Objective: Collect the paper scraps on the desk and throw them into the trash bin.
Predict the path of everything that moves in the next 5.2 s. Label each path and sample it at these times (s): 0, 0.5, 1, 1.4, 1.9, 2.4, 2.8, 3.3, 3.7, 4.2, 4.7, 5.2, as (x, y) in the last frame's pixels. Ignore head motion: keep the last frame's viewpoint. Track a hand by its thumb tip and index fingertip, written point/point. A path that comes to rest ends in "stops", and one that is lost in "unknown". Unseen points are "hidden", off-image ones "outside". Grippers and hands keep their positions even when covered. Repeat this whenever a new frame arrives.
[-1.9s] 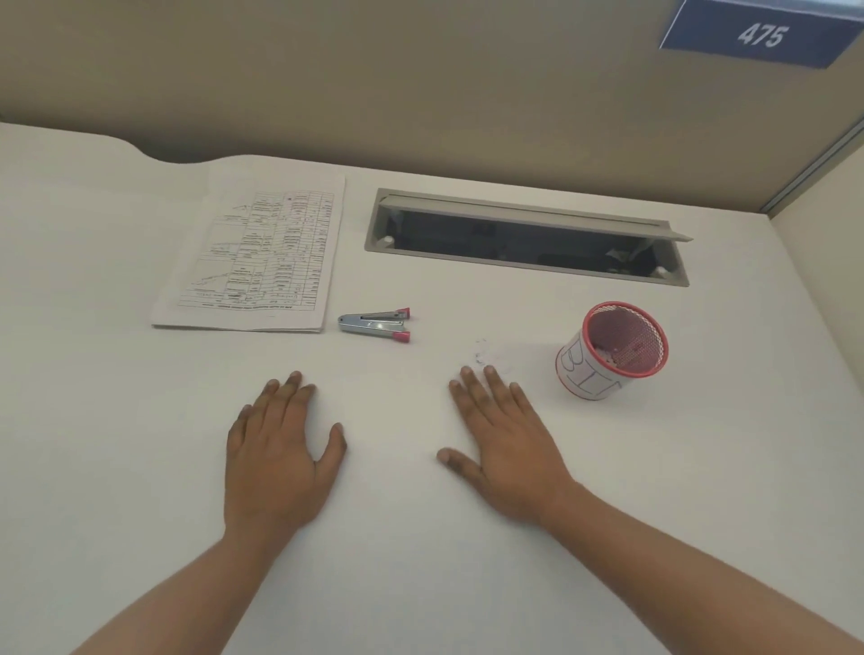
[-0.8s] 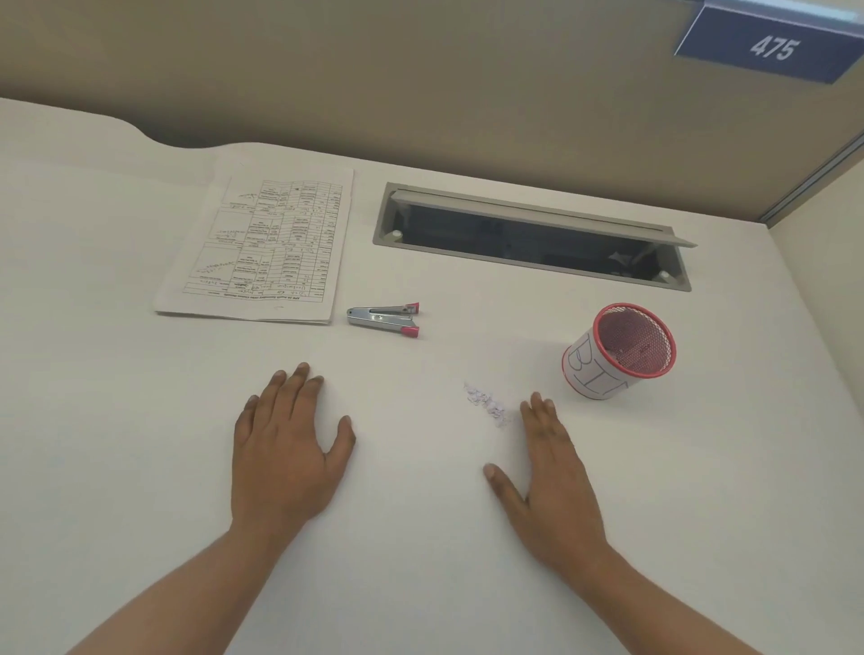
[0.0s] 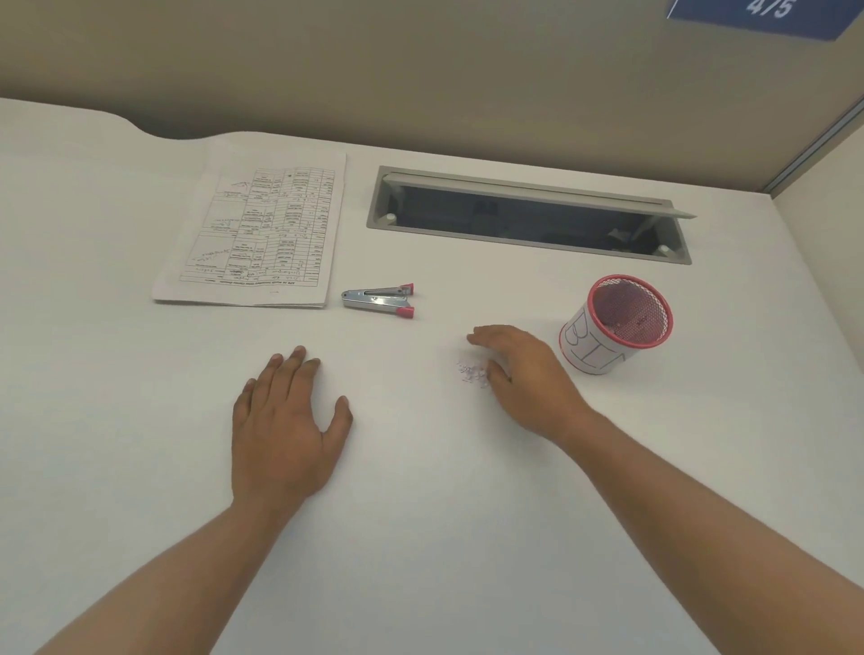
bunch of small paper scraps: (475, 374) (487, 381) (481, 389) (478, 395) (499, 370) (610, 302) (642, 291) hidden hidden hidden hidden hidden
right hand: (493, 362)/(471, 338) (510, 368)/(476, 365) (481, 385)/(472, 383) (489, 387)/(480, 390) (503, 380)/(501, 378) (605, 297)/(614, 291) (646, 292)/(643, 297) (645, 301)/(631, 306) (665, 307)/(619, 303) (631, 306)/(601, 292) (461, 549)/(454, 458) (457, 399)/(459, 338)

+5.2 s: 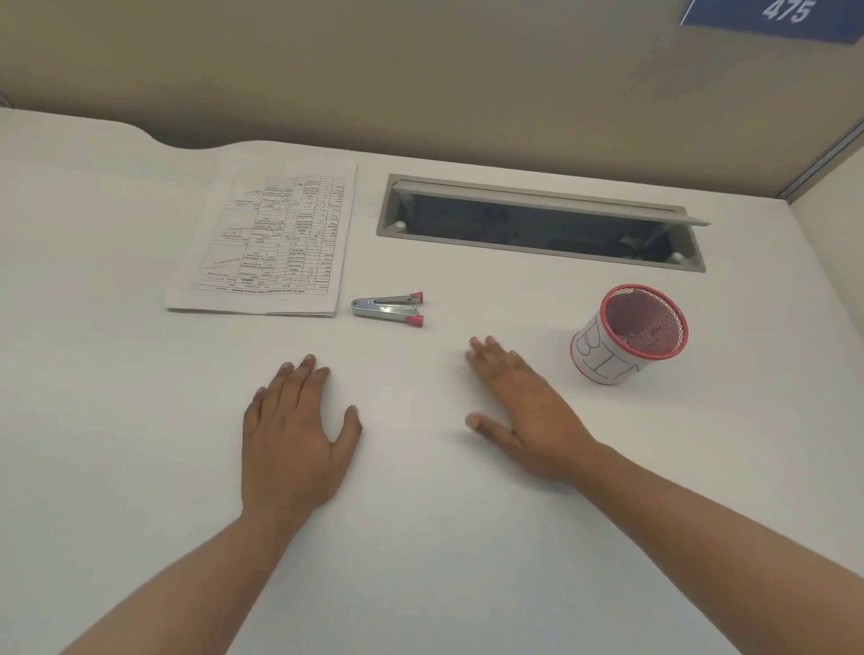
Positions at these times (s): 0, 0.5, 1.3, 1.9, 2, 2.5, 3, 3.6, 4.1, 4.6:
bunch of small paper scraps: hidden hidden (503, 384) hidden hidden hidden (575, 338) hidden hidden hidden
right hand: (467, 410)/(469, 348) (475, 410)/(467, 370) (517, 387)/(503, 376) (502, 382)/(491, 381) (513, 384)/(494, 385) (498, 397)/(493, 393) (570, 335)/(584, 331) (669, 324)/(634, 311) (670, 318)/(621, 313) (546, 424)/(517, 408)

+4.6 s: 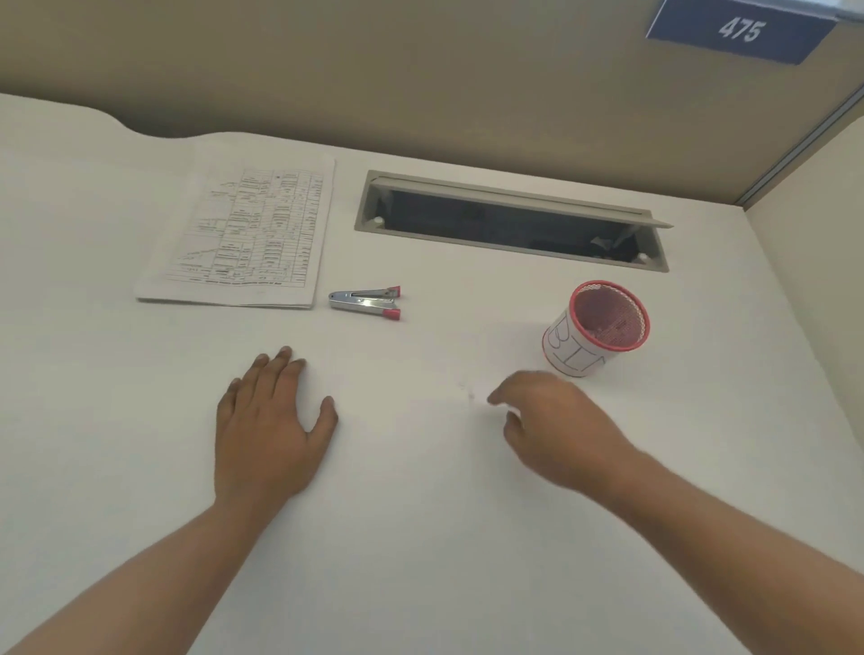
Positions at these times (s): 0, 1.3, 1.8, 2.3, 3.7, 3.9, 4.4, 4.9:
few tiny paper scraps: (467, 392) hidden hidden (580, 302) hidden hidden hidden hidden
right hand: (516, 412)/(489, 398) (479, 377)/(463, 381) (465, 390)/(461, 383) (571, 299)/(579, 294) (505, 357)/(487, 361) (482, 377)/(461, 372) (468, 375)/(466, 382) (471, 383)/(465, 379)

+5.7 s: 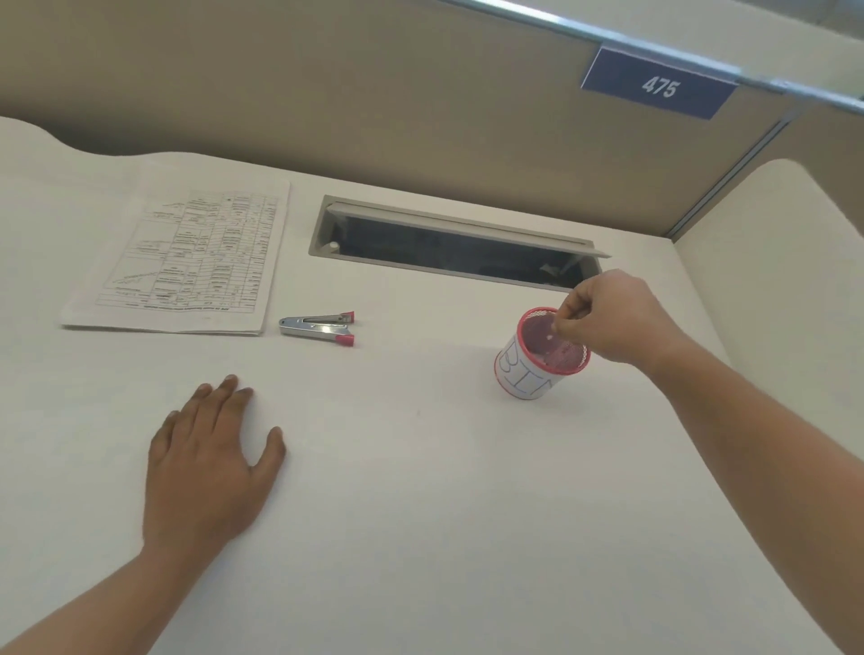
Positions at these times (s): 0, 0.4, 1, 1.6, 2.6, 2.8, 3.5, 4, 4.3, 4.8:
right hand: (560, 321)/(560, 330) (570, 329)/(543, 331) (440, 404)/(428, 406) (428, 404)/(427, 402) (431, 393)/(442, 397) (467, 365)/(476, 365) (558, 322)/(534, 320) (443, 402)/(434, 411) (442, 399)/(440, 400) (423, 404)/(436, 398)

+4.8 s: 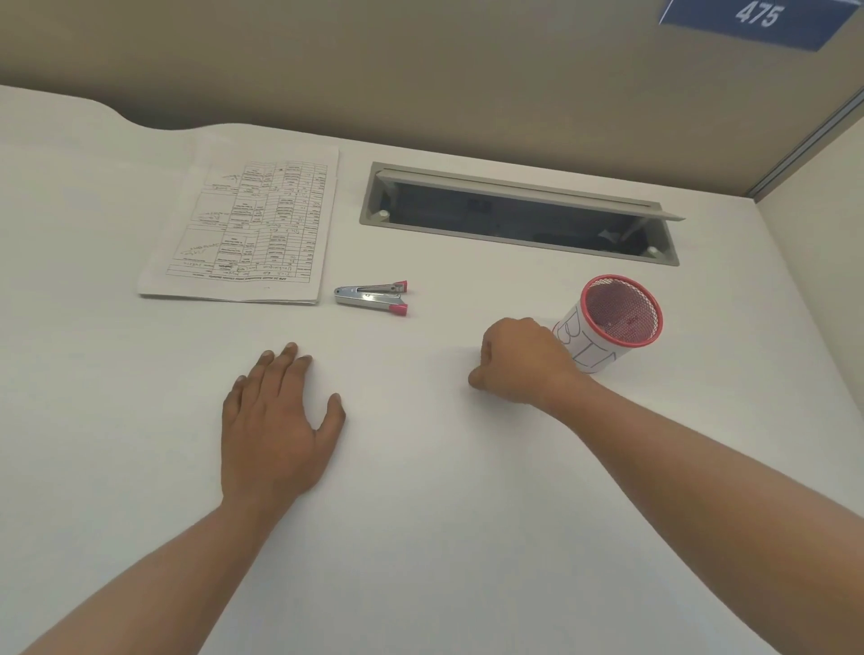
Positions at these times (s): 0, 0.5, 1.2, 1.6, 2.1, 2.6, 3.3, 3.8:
right hand: (479, 375)/(492, 369) (634, 281)/(632, 303) (534, 378)/(523, 359) (540, 365)/(536, 363) (541, 368)/(520, 358) (531, 362)/(531, 361) (619, 284)/(622, 302) (641, 299)/(619, 303)

